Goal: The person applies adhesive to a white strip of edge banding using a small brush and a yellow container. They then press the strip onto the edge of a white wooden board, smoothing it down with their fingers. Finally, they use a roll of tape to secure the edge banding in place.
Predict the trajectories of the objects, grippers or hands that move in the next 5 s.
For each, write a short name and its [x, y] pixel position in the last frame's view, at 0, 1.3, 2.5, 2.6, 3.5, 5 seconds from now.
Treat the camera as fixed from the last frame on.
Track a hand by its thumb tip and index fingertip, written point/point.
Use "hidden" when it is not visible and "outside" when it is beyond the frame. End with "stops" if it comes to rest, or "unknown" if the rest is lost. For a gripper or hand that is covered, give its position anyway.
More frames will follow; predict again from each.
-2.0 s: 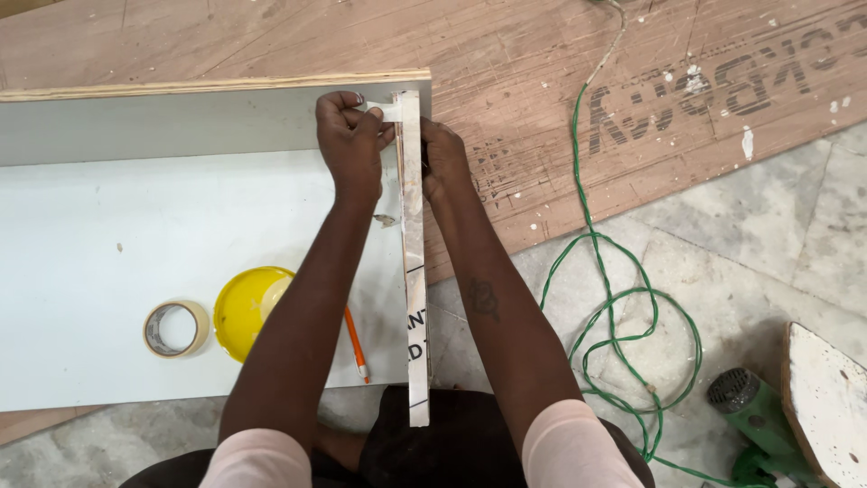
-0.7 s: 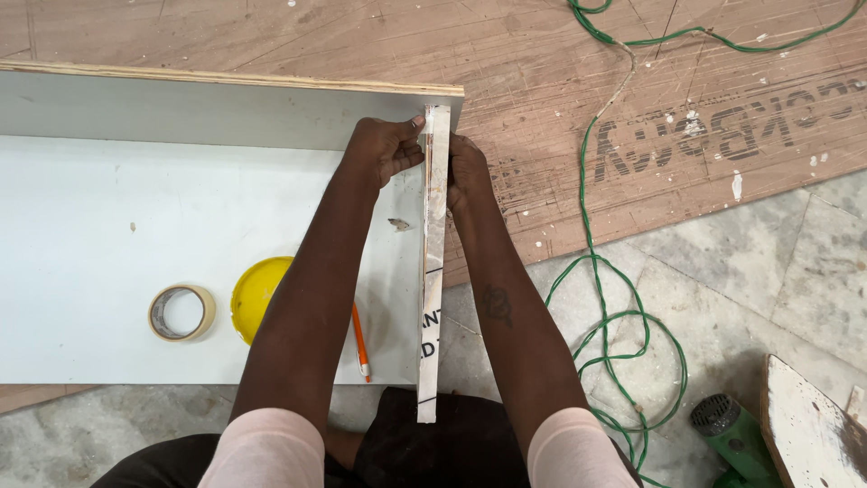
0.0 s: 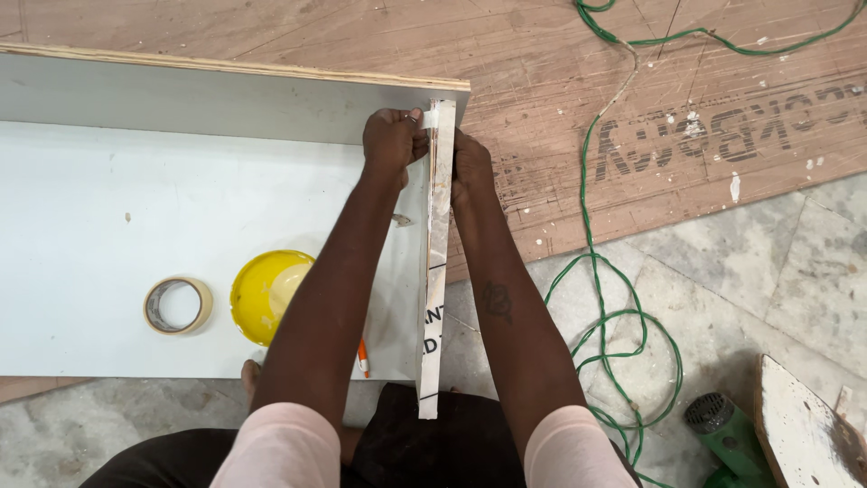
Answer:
white edge banding strip: [438, 260] [433, 261] [422, 265] stops
left hand: [418, 110]/[419, 119] [416, 128]/[420, 138] [444, 201]/[411, 182] [441, 195]/[411, 180] [431, 190]/[406, 177] [432, 194]/[409, 181]
right hand: [445, 123]/[433, 128] [439, 130]/[426, 135] [448, 174]/[434, 152] [447, 175]/[434, 149] [445, 160]/[439, 116] [451, 163]/[431, 111]

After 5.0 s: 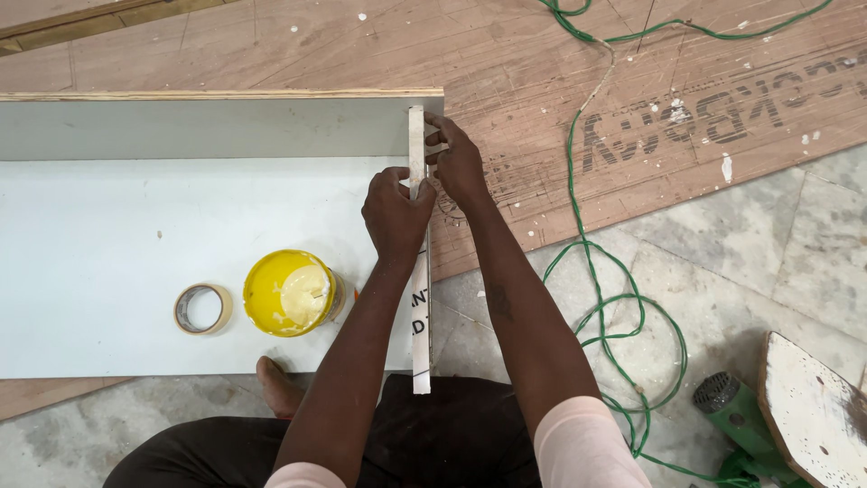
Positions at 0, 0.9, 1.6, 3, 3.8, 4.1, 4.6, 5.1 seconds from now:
white edge banding strip: [420, 252] [422, 254] [429, 258] [255, 258] [182, 323] stops
left hand: [427, 186]/[407, 176] [428, 187]/[408, 179] [431, 189]/[414, 179] [239, 217]/[249, 204] [161, 283]/[166, 264] [162, 280]/[168, 260] [164, 279]/[171, 260] [159, 277]/[161, 260]
right hand: [446, 160]/[426, 116] [434, 136]/[424, 120] [422, 118]/[435, 126] [420, 204]/[395, 194] [328, 281]/[317, 286] [327, 287]/[320, 292] [331, 272]/[322, 273] [333, 294]/[344, 294]

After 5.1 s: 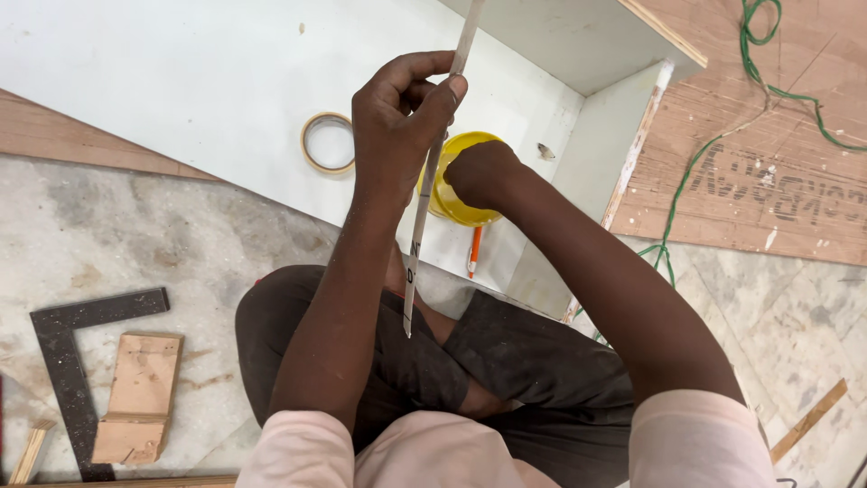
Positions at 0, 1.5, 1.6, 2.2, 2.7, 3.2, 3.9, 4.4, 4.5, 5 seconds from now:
white edge banding strip: [435, 152] [486, 140] [489, 142] [491, 148] [494, 152] [501, 160] [507, 164] [517, 182] [528, 185] [543, 199]
left hand: [459, 85]/[454, 63] [502, 121]/[495, 99] [504, 121]/[498, 101] [508, 125]/[499, 103] [513, 130]/[503, 108] [521, 135]/[511, 112] [527, 140]/[517, 117] [547, 124]/[539, 111] [557, 119]/[535, 131] [567, 128]/[551, 132]
right hand: [466, 185]/[467, 189] [675, 130]/[664, 86] [673, 130]/[662, 84] [685, 118]/[655, 80] [686, 118]/[667, 77] [664, 148]/[648, 112] [675, 135]/[652, 94] [626, 287]/[605, 242] [607, 310]/[586, 270] [586, 341]/[568, 303]

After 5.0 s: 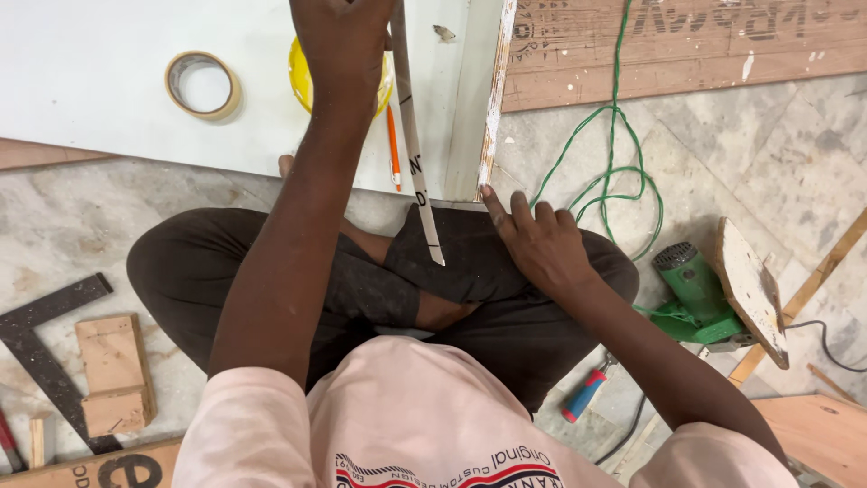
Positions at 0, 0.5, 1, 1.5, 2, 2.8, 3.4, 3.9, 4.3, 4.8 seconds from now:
white edge banding strip: [402, 75] [418, 80] [384, 80] [174, 76] [158, 61] [223, 81] [225, 84] [228, 82] [237, 81] [240, 80]
left hand: outside outside/[391, 4] outside/[351, 5] outside outside outside outside outside outside outside
right hand: [521, 226]/[489, 189] [498, 235]/[494, 196] [481, 239]/[472, 208] [368, 110]/[368, 119] [361, 101]/[344, 109] [487, 217]/[469, 191] [499, 212]/[478, 191] [517, 194]/[484, 165] [515, 173]/[482, 145] [549, 86]/[514, 46]

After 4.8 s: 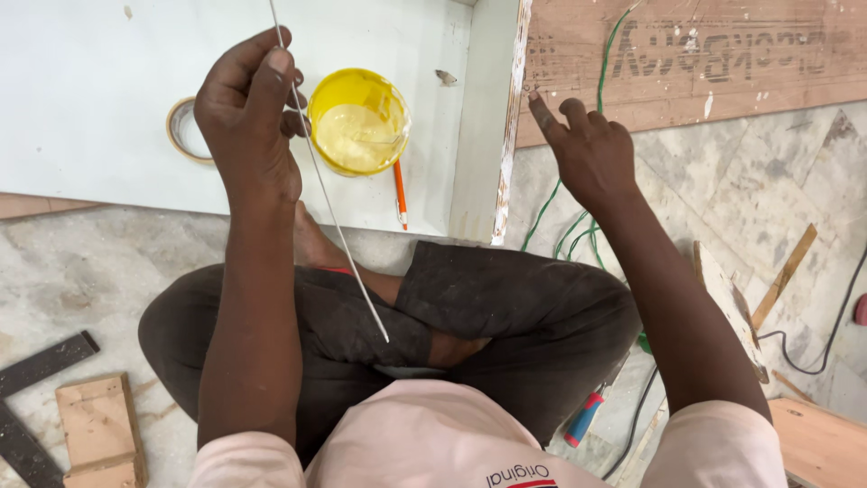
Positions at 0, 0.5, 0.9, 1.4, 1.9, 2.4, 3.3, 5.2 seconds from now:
white edge banding strip: [309, 140] [322, 139] [439, 126] [470, 94] [468, 95] [465, 96] [460, 104] [482, 72]
left hand: [280, 55]/[280, 36] [306, 53]/[302, 34] [460, 43]/[439, 24] [498, 18]/[476, 2] [490, 29]/[470, 18] [487, 30]/[468, 22] [483, 28]/[467, 13] unknown
right hand: [570, 132]/[539, 98] [564, 72]/[537, 25] [568, 93]/[563, 70] [527, 64]/[520, 41] [514, 59]/[502, 41] [506, 65]/[494, 44] [489, 74]/[525, 32] [465, 116]/[520, 68]

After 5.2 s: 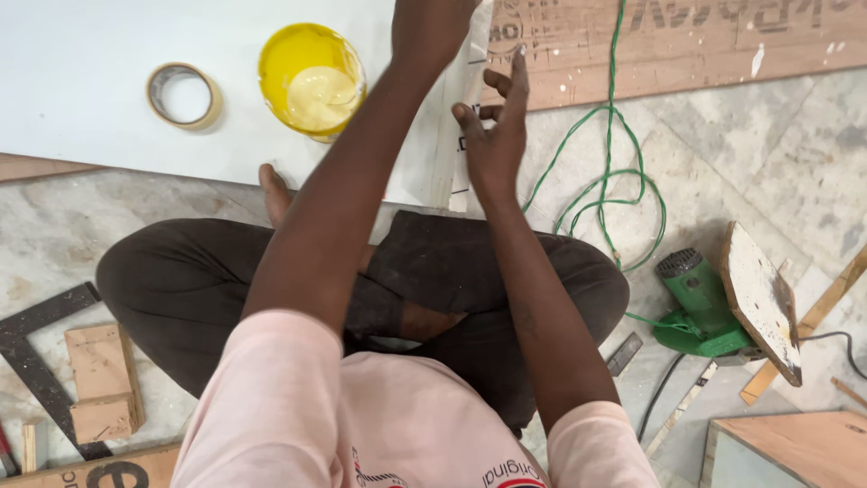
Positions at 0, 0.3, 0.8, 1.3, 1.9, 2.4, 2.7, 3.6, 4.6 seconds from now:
white edge banding strip: [477, 61] [475, 73] [464, 89] [472, 85] [475, 69] [494, 73] [464, 63] stops
yellow glue container: [312, 80] [312, 80] [312, 80] [312, 80] [312, 80] [312, 80] [312, 80] [320, 87] [253, 57]
right hand: [460, 109]/[522, 54] [455, 160]/[518, 103] [453, 174]/[520, 120] [458, 166]/[525, 114] [452, 173]/[524, 117] [467, 174]/[534, 117] [494, 167]/[518, 115] [345, 195]/[346, 135] [503, 140]/[543, 82]

